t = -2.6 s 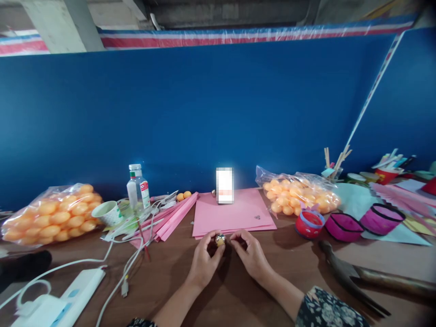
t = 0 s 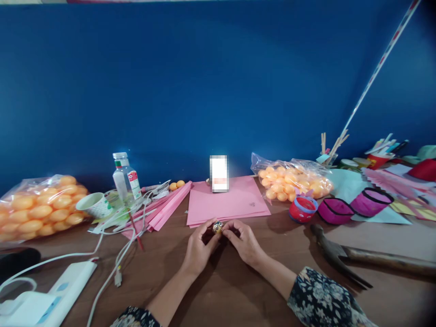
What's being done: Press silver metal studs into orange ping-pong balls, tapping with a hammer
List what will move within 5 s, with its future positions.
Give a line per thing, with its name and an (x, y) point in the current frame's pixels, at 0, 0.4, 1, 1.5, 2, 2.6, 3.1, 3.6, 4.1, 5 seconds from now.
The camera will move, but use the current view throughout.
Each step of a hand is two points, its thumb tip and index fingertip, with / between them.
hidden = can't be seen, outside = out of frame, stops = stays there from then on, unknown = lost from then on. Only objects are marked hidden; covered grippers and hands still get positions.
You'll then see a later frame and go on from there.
right hand: (226, 230)/(224, 233) (225, 230)/(224, 234) (225, 231)/(224, 234) (224, 231)/(223, 235) (224, 232)/(222, 235) (224, 232)/(224, 234) (222, 233)/(220, 224) stops

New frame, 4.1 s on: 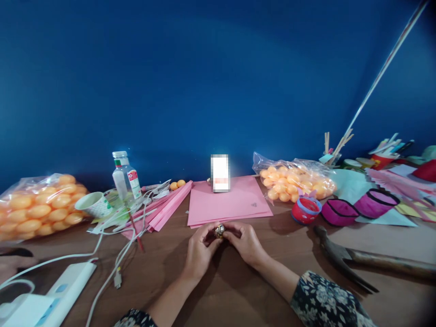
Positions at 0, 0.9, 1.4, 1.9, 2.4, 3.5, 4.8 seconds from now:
claw hammer with wooden handle: (363, 258) (363, 258) (363, 258) (363, 258) (363, 258) (363, 258) (345, 273)
left hand: (222, 238)/(220, 225) (219, 233)/(219, 225) (220, 235)/(219, 224) (220, 234)/(220, 227) (213, 230)/(217, 223) (215, 230)/(216, 222) (218, 234)/(215, 219)
right hand: (224, 233)/(219, 226) (225, 234)/(218, 225) (223, 237)/(221, 224) (223, 242)/(218, 224) (224, 239)/(219, 222) (242, 245)/(236, 222) (360, 289)/(340, 264)

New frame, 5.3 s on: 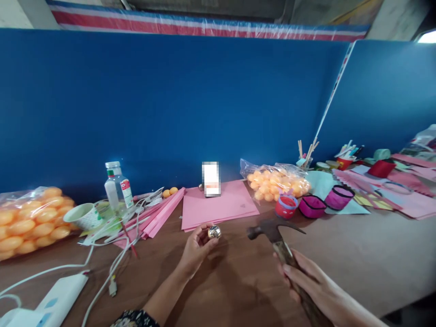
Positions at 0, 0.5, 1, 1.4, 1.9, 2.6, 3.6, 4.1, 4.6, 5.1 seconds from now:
claw hammer with wooden handle: (287, 259) (251, 248) (256, 242) (254, 244) (250, 249) (256, 246) (250, 247) (252, 247) (247, 248) (249, 256)
left hand: (218, 240)/(215, 225) (216, 239)/(216, 224) (210, 233)/(211, 219) (212, 236)/(212, 225) (213, 238)/(213, 228) (212, 235)/(214, 225) (210, 233)/(214, 223) (210, 234)/(211, 224) (214, 237)/(211, 230) (211, 233)/(212, 226)
right hand: (285, 264)/(279, 258) (247, 254)/(251, 262) (250, 250)/(252, 259) (248, 253)/(251, 261) (246, 256)/(251, 265) (251, 256)/(254, 266) (247, 253)/(250, 262) (248, 259)/(247, 263) (244, 258)/(246, 260) (246, 265)/(247, 270)

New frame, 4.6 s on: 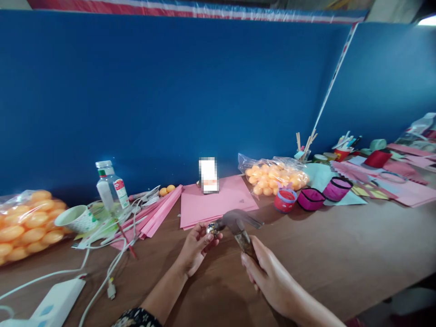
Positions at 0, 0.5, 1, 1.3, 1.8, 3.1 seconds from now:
claw hammer with wooden handle: (247, 244) (249, 252) (250, 259) (249, 253) (279, 252) hidden
left hand: (212, 235)/(210, 227) (210, 231)/(211, 224) (211, 234)/(210, 227) (212, 235)/(212, 228) (213, 231)/(214, 226) (205, 226)/(211, 217)
right hand: (244, 255)/(246, 257) (247, 262)/(248, 267) (246, 271)/(248, 271) (244, 264)/(244, 263) (285, 260)/(276, 249) unknown

